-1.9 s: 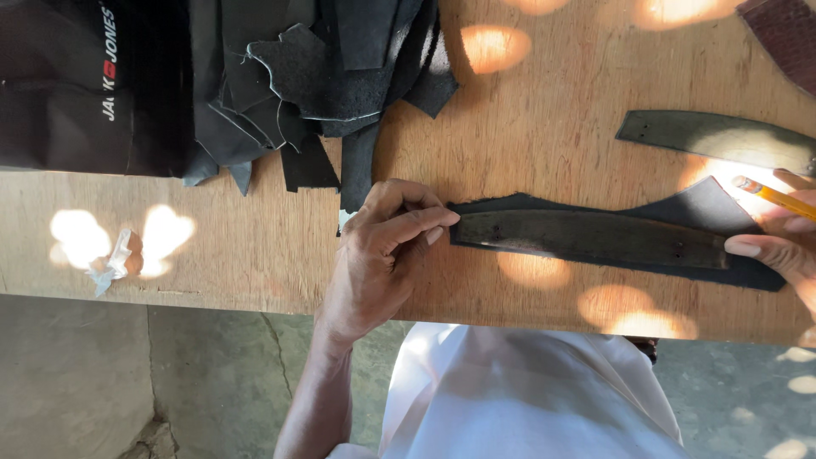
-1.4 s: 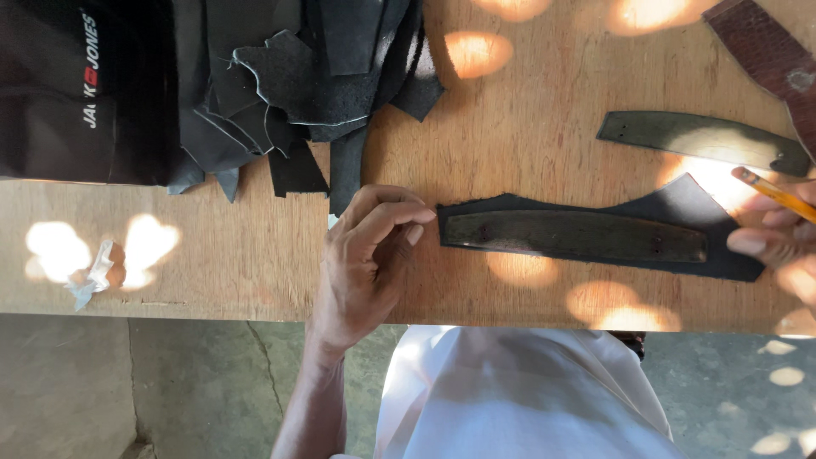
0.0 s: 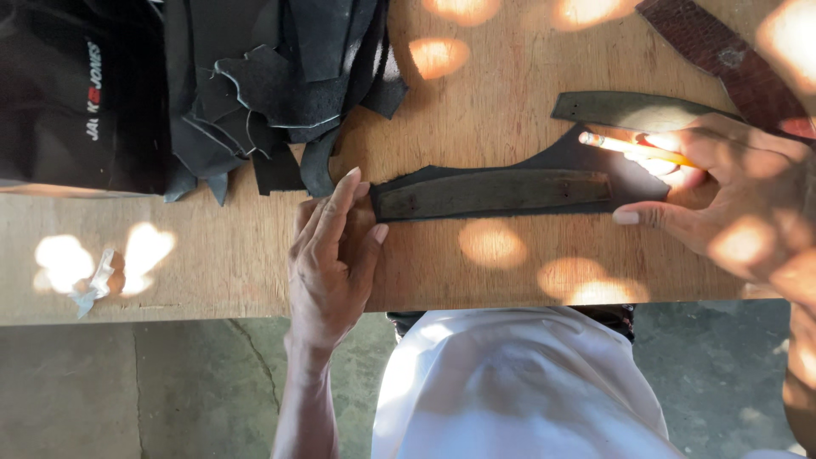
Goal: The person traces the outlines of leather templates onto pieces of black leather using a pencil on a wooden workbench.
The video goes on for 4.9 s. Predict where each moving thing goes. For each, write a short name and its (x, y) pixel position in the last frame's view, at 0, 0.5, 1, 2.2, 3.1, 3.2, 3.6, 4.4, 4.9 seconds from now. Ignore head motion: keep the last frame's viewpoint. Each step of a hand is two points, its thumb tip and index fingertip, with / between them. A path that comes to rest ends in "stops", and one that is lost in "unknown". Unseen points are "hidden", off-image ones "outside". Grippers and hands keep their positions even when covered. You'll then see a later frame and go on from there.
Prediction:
yellow pencil: (644, 150) (662, 151) (663, 139) (677, 171) outside outside (481, 44) (355, 152) (352, 148)
long dark olive template: (495, 193) (503, 192) (496, 187) (502, 186) (494, 176) (482, 174) (466, 170) (384, 201) (375, 203)
black leather piece with pointed peak: (567, 158) (575, 155) (582, 151) (587, 142) (569, 134) stops
left hand: (381, 228)/(352, 170) (387, 232)/(350, 169) (372, 230)/(341, 175) (470, 268)/(446, 207) (491, 270)/(479, 207) (499, 270)/(479, 202) (504, 256)/(474, 190) (511, 264)/(492, 225) (517, 262)/(496, 191)
right hand: (621, 217)/(667, 158) (638, 207)/(666, 132) (643, 168)/(658, 130) (653, 213)/(642, 163) (775, 112)/(748, 120) (734, 106)/(716, 108) (434, 132)/(435, 122) (352, 188)/(359, 191) (346, 187)/(350, 179)

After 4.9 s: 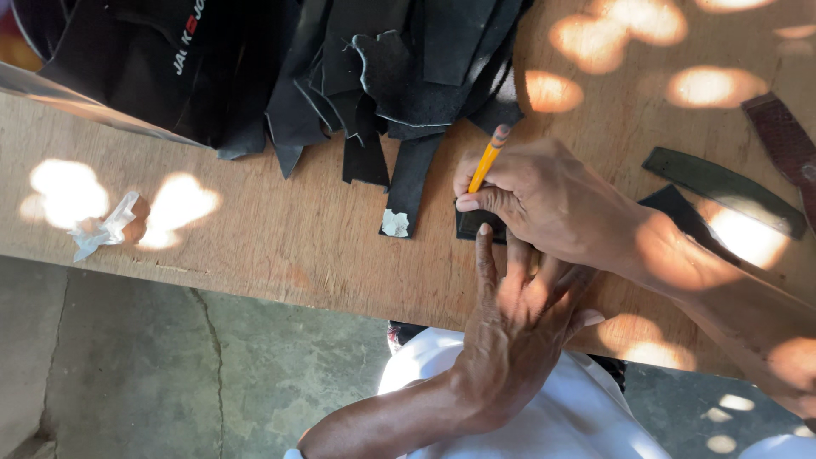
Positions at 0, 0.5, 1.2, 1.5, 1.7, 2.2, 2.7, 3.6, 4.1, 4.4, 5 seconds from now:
yellow pencil: (485, 163) (626, 180) (776, 233) (692, 196) (588, 175) (751, 117) outside (571, 263) (535, 261) (708, 290) (811, 314)
long dark olive template: (474, 223) (554, 228) (569, 234) (571, 228) (550, 226) (579, 223) (656, 242) (603, 234) (602, 237) (580, 245) (582, 248)
left hand: (602, 319)/(600, 246) (598, 318)/(597, 235) (591, 321)/(606, 244) (598, 315)/(602, 234) (591, 317)/(597, 237) (581, 303)/(599, 229) (597, 265)/(644, 243) (574, 224)/(620, 232) (563, 217)/(621, 233) (557, 213)/(615, 230) (586, 224)/(630, 238)
right hand: (462, 201)/(467, 193) (580, 214)/(579, 200) (740, 249)/(716, 211) (652, 224)/(646, 218) (564, 209)/(563, 199) (639, 176)/(632, 167) (763, 247)/(771, 225) (509, 269)/(506, 255) (499, 265)/(494, 247) (634, 285)/(640, 264) (762, 322)/(739, 303)

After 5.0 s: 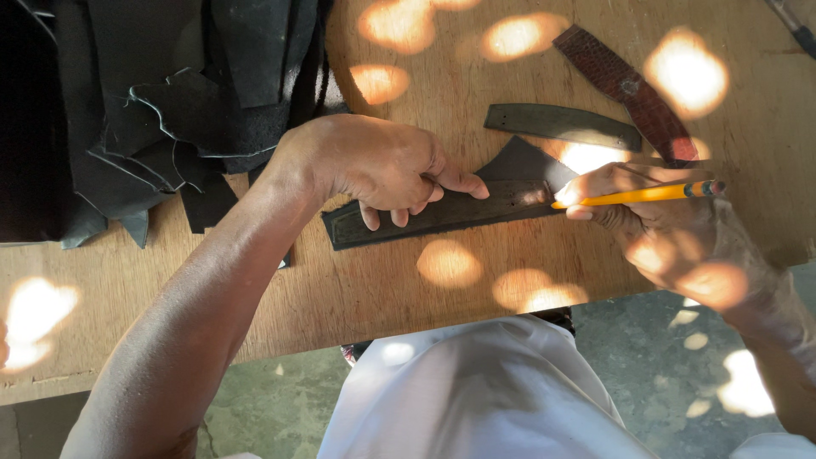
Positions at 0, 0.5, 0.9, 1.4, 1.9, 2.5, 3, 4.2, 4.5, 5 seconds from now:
yellow pencil: (640, 195) (529, 225) (387, 273) (516, 143) (564, 132) outside outside outside (612, 101) (683, 114)
long dark olive template: (446, 212) (437, 215) (475, 201) (445, 156) (493, 128) (503, 151) stops
black leather piece with pointed peak: (510, 166) (510, 166) (510, 166) (510, 166) (478, 188) outside hidden hidden hidden hidden
black leather piece with tapered ends: (252, 48) (252, 48) (252, 48) (252, 48) (252, 48) (252, 48) (252, 48) (451, 186) (458, 217) (491, 225)
left hand: (428, 189)/(479, 188) (408, 198)/(478, 189) (423, 198)/(485, 188) (372, 198)/(363, 161) (353, 201)/(345, 186) (105, 143)/(16, 40) (275, 101)/(222, 45) (341, 194)/(353, 146) (329, 187)/(340, 166) (474, 244)/(470, 212)
right hand: (613, 218)/(583, 209) (520, 230)/(495, 217) (364, 275)/(341, 264) (519, 163)/(536, 141) (574, 149)/(567, 128) outside outside outside (598, 132)/(602, 122) (636, 140)/(642, 124)

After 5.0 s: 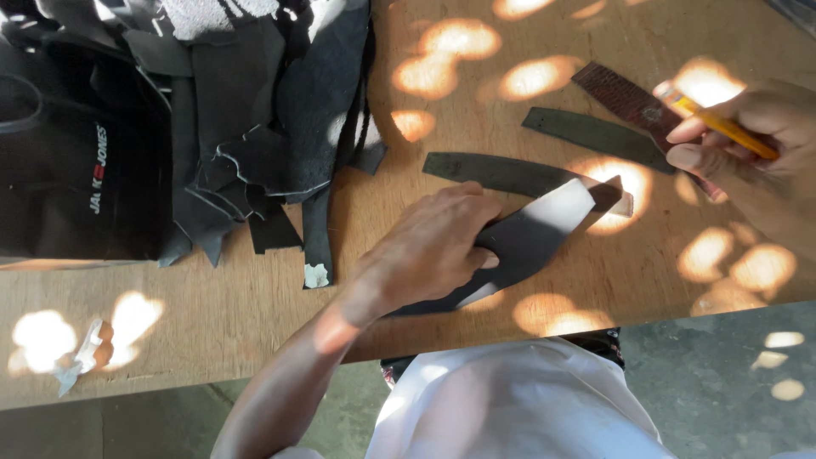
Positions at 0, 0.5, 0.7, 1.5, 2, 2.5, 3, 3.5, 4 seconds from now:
yellow pencil: (720, 124) (626, 224) (613, 168) (710, 104) (625, 219) (645, 222) (661, 228) (652, 231) (611, 226)
long dark olive template: (528, 177) (528, 177) (521, 173) (538, 160) (495, 251) (499, 254) (492, 259) (484, 258) (476, 246)
black leather piece with tapered ends: (516, 242) (504, 245) (519, 262) (506, 244) (495, 231) (495, 232) (495, 233) (489, 232) (481, 222)
left hand: (499, 261)/(494, 231) (397, 259)/(396, 233) (398, 301)/(374, 257) (427, 304)/(401, 243) (403, 308)/(394, 266) (400, 304)/(391, 277) (378, 287)/(380, 274) (380, 288)/(378, 276) (380, 280)/(380, 267)
right hand: (670, 152)/(677, 135) (600, 259)/(595, 229) (627, 193)/(622, 159) (648, 156)/(652, 147) (620, 242)/(602, 222) (614, 244)/(610, 217) (625, 256)/(635, 233) (617, 248)/(615, 234) (576, 231)/(571, 215)

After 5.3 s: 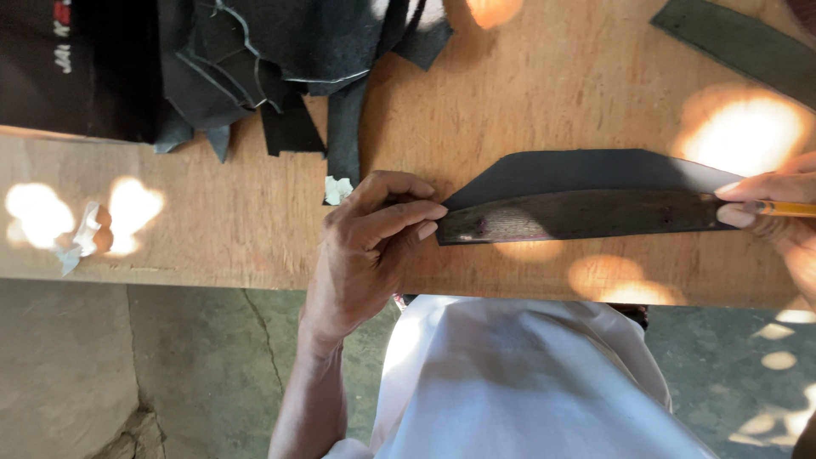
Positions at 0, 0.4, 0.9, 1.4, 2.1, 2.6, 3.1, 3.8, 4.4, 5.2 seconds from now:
yellow pencil: (784, 208) (765, 212) (779, 205) outside (480, 165) (463, 199) (484, 148) (725, 149) outside (535, 168)
long dark olive template: (584, 214) (580, 213) (597, 210) (565, 198) (498, 197) (686, 187) (483, 214) (571, 202) (579, 202) (509, 212)
black leather piece with tapered ends: (580, 172) (587, 171) (623, 166) (583, 175) stops
left hand: (433, 227)/(442, 210) (443, 225)/(446, 204) (498, 250)/(523, 215) (616, 319)/(586, 214) (587, 307)/(613, 249) (585, 313)/(608, 242) (586, 307)/(620, 233) (566, 294)/(618, 213) (561, 279)/(617, 210) (599, 312)/(631, 237)
right hand: (686, 214)/(687, 196) (726, 213)/(727, 190) (725, 212)/(747, 183) outside (440, 225)/(445, 206) (437, 235)/(443, 223) (440, 211)/(450, 194) (652, 187)/(651, 172) (767, 208)/(740, 168) (519, 214)/(513, 203)

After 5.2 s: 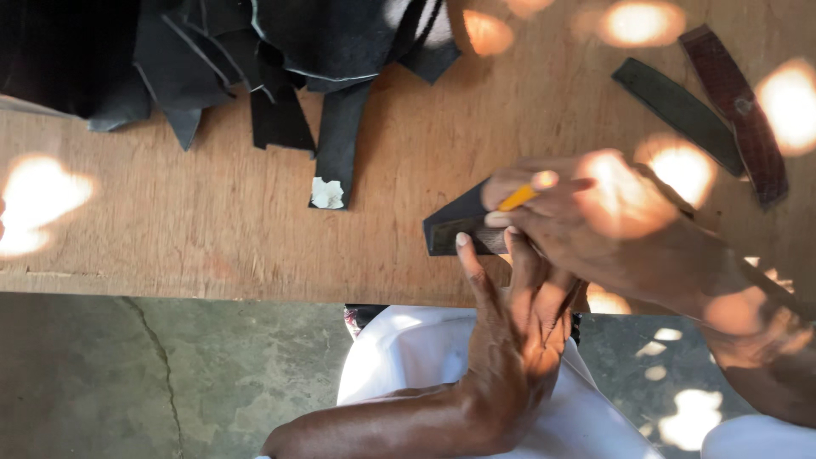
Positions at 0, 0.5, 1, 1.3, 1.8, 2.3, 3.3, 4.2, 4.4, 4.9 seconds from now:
yellow pencil: (523, 194) (768, 143) (792, 221) (796, 223) (607, 283) (529, 274) (759, 272) (730, 283) (658, 286) (530, 277)
long dark olive template: (478, 236) (569, 219) (615, 220) (619, 218) (566, 219) (590, 226) (573, 228) (544, 232) (528, 227) (557, 217)
left hand: (555, 331)/(583, 264) (557, 300)/(600, 214) (599, 275)/(633, 225) (586, 258)/(622, 226) (563, 210)/(626, 222) (554, 193)/(627, 215) (518, 198)/(596, 218) (656, 222)/(561, 210) (639, 218)/(563, 208) (613, 211)/(578, 206)
right hand: (507, 234)/(498, 223) (680, 181)/(670, 168) (714, 227)/(714, 229) (724, 240)/(714, 234) (533, 275)/(538, 255) (487, 266)/(478, 253) (693, 259)/(680, 247) (674, 268)/(668, 252) (603, 271)/(599, 257) (500, 282)/(483, 263)

